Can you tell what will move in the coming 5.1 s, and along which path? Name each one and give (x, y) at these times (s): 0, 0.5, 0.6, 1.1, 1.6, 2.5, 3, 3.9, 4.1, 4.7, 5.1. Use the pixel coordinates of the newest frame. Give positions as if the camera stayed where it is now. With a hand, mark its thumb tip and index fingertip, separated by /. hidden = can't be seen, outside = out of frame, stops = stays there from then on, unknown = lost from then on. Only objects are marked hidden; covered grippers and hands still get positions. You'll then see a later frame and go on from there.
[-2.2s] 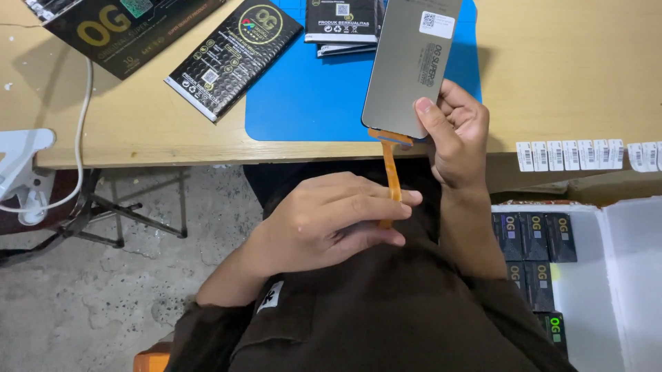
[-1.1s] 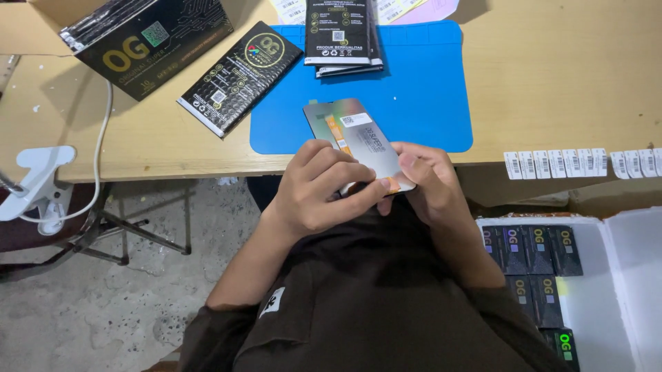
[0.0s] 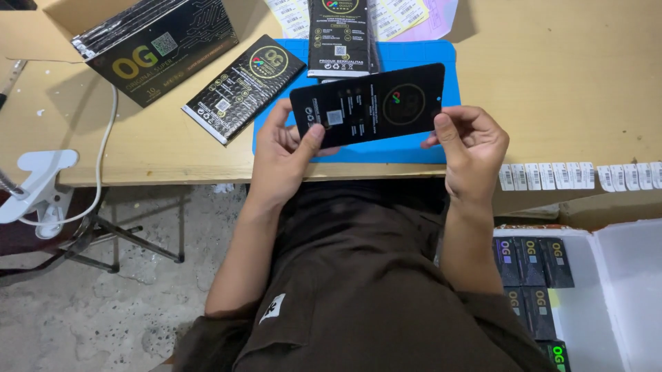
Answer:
phone screen with orange flex cable: (368, 106) (365, 112) (365, 102) (365, 105) (364, 112) (361, 109) (356, 113) (368, 158) (367, 157) (378, 146) (362, 112)
clear printed protective film: (368, 106) (345, 154) (338, 175) (375, 164) (363, 178) (358, 168) (365, 149) (373, 142) (373, 142) (383, 141) (362, 112)
left hand: (320, 126)/(316, 105) (333, 144)/(326, 135) (327, 141)/(322, 129) (326, 155)/(318, 133) (319, 156)/(311, 135) (321, 151)/(313, 124) (326, 153)/(327, 103) (317, 136)/(335, 145) (319, 130)/(342, 142) (320, 132)/(347, 136) (305, 121)/(332, 109)
right hand: (438, 115)/(443, 114) (356, 203)/(360, 204) (370, 225)/(374, 228) (446, 150)/(451, 147) (432, 175)/(445, 170) (428, 166)/(440, 158) (428, 139)/(437, 143) (452, 111)/(443, 121) (455, 112)/(447, 121) (462, 123)/(457, 134) (473, 102)/(469, 110)

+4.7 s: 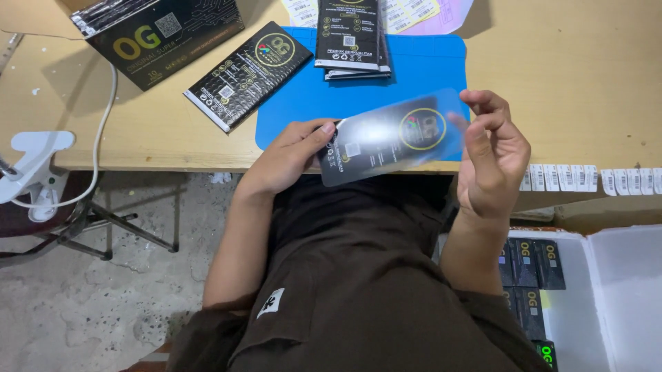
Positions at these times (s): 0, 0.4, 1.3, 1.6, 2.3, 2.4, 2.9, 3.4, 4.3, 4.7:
phone screen with orange flex cable: (385, 143) (370, 107) (380, 110) (377, 118) (388, 197) (397, 197) (367, 101) (374, 118) (392, 126) (392, 124)
clear printed protective film: (391, 137) (370, 107) (380, 110) (377, 118) hidden hidden hidden hidden hidden hidden
small white barcode sticker: hidden hidden (513, 176) (513, 176) (513, 176) (513, 176) (513, 176) (518, 176) (398, 140) (397, 129)
left hand: (327, 126)/(354, 130) (312, 113)/(340, 103) (327, 117)/(354, 98) (323, 122)/(353, 109) (340, 170)/(378, 196) (370, 216)/(383, 221) (353, 120)/(370, 118) (356, 140)/(371, 126) (372, 145)/(394, 129) (370, 145)/(390, 127)
right hand: (473, 122)/(466, 134) (485, 101)/(480, 109) (378, 143)/(389, 99) (433, 114)/(436, 85) (425, 197)/(437, 187) (424, 186)/(433, 179) (502, 198)/(517, 172) (507, 174)/(518, 181) (382, 188)/(402, 127) (399, 128)/(430, 124)

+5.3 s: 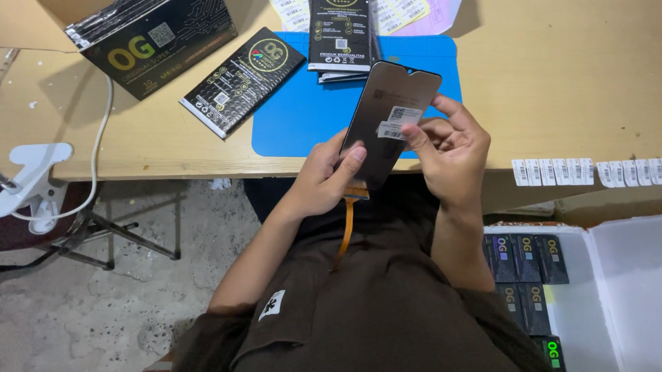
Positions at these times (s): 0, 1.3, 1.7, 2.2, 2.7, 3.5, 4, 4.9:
phone screen with orange flex cable: (386, 124) (422, 104) (468, 83) (455, 95) hidden hidden hidden hidden
black OG bubble pouch: (242, 83) (252, 89) (291, 97) (331, 134) (320, 109) outside (144, 4) hidden
black OG bubble pouch: (340, 26) (340, 26) (340, 26) (340, 26) (340, 26) (340, 26) (340, 26) (316, 35)
small white barcode sticker: (391, 130) (438, 109) (480, 89) (456, 105) hidden hidden hidden hidden
left hand: (362, 149)/(381, 141) (288, 97)/(233, 58) (313, 122)/(272, 77) (357, 157)/(340, 102) (302, 108)/(311, 74) outside outside (288, 59)/(284, 40)
right hand: (401, 124)/(422, 94) (435, 114)/(499, 60) (477, 98)/(544, 74) (451, 109)/(537, 82) (401, 140)/(415, 104) (399, 139)/(391, 138) (397, 138)/(388, 139) (390, 143)/(381, 139)

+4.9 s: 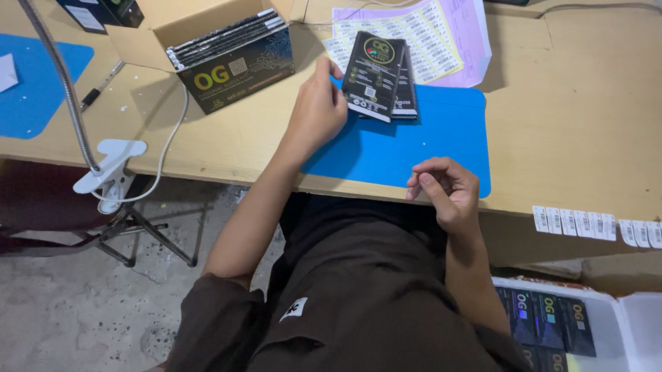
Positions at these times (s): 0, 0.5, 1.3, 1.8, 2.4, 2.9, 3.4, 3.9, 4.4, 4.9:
black OG bubble pouch: (371, 75) (371, 123) (401, 155) (366, 163) (348, 127) (308, 119) stops
phone screen with orange flex cable: hidden hidden hidden hidden (494, 137) (422, 189) (403, 143) (413, 140) (409, 141) (445, 130)
left hand: (338, 94)/(338, 77) (317, 127)/(324, 124) (355, 162)/(365, 140) (389, 193)/(408, 137) (366, 152)/(361, 123) (378, 171)/(394, 158) (388, 186)/(385, 164) (387, 201)/(405, 213) (405, 205)/(402, 202) (375, 239)/(381, 207)
right hand: (422, 175)/(414, 171) (439, 160)/(451, 125) (458, 159)/(468, 135) (432, 176)/(418, 167) (561, 156)/(543, 158) (481, 160)/(469, 160) (398, 189)/(398, 187) (420, 174)/(412, 168) (413, 178)/(408, 170) (445, 158)/(440, 156)

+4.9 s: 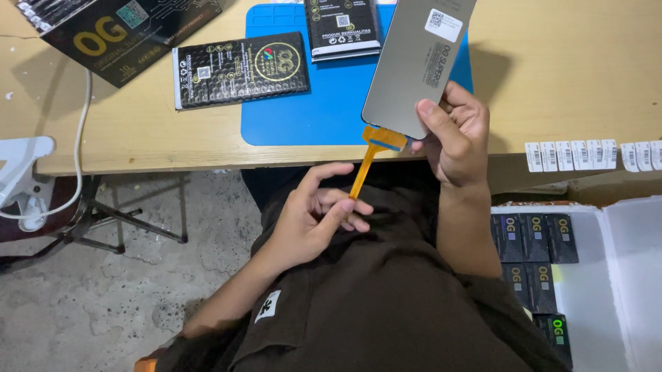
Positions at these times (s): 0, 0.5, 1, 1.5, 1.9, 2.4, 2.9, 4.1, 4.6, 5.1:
phone screen with orange flex cable: (419, 60) (398, 65) (392, 72) (371, 94) (354, 133) (350, 107) (360, 102) (362, 96) (341, 77) (341, 83)
clear printed protective film: hidden hidden hidden hidden hidden hidden (360, 102) (361, 187) (342, 183) (354, 168)
left hand: (351, 204)/(353, 166) (392, 258)/(404, 234) (399, 250)/(396, 226) (375, 168)/(391, 181) (375, 184)/(380, 182) (285, 146)/(280, 128) (331, 152)/(320, 119) (311, 165)/(303, 145) (312, 147)/(301, 122) (318, 152)/(302, 112)
right hand: (421, 97)/(416, 94) (411, 105)/(405, 98) (406, 110)/(394, 96) (389, 138)/(375, 120) (394, 153)/(370, 149) (416, 121)/(448, 61) (439, 84)/(444, 87) (441, 182)/(451, 177) (415, 186)/(418, 185) (429, 171)/(424, 174)

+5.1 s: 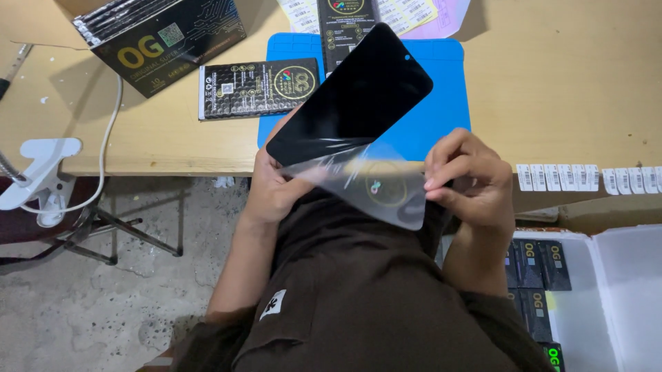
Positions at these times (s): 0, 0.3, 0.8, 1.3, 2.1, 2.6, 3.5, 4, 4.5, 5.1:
phone screen with orange flex cable: (352, 105) (382, 183) (387, 191) (395, 181) (387, 118) (387, 129) (392, 139) (391, 139) (377, 130) (379, 128)
clear printed protective film: (360, 182) (395, 175) (398, 164) (409, 166) (387, 118) (387, 129) (392, 143) (406, 158) (377, 130) (379, 128)
left hand: (328, 165)/(315, 129) (348, 192)/(372, 155) (337, 165)/(368, 159) (348, 166)/(374, 172) (331, 146)/(356, 121) (337, 154)/(362, 133) (350, 158)/(365, 148) (349, 158)/(366, 148) (334, 152)/(353, 138) (342, 150)/(360, 134)
right hand: (429, 186)/(424, 189) (474, 169)/(467, 171) (473, 130)/(466, 137) (492, 143)/(486, 143) (352, 199)/(343, 177) (422, 133)/(420, 109) (442, 148)/(446, 158) (499, 150)/(491, 158) (508, 113)/(500, 122) (382, 167)/(375, 144)

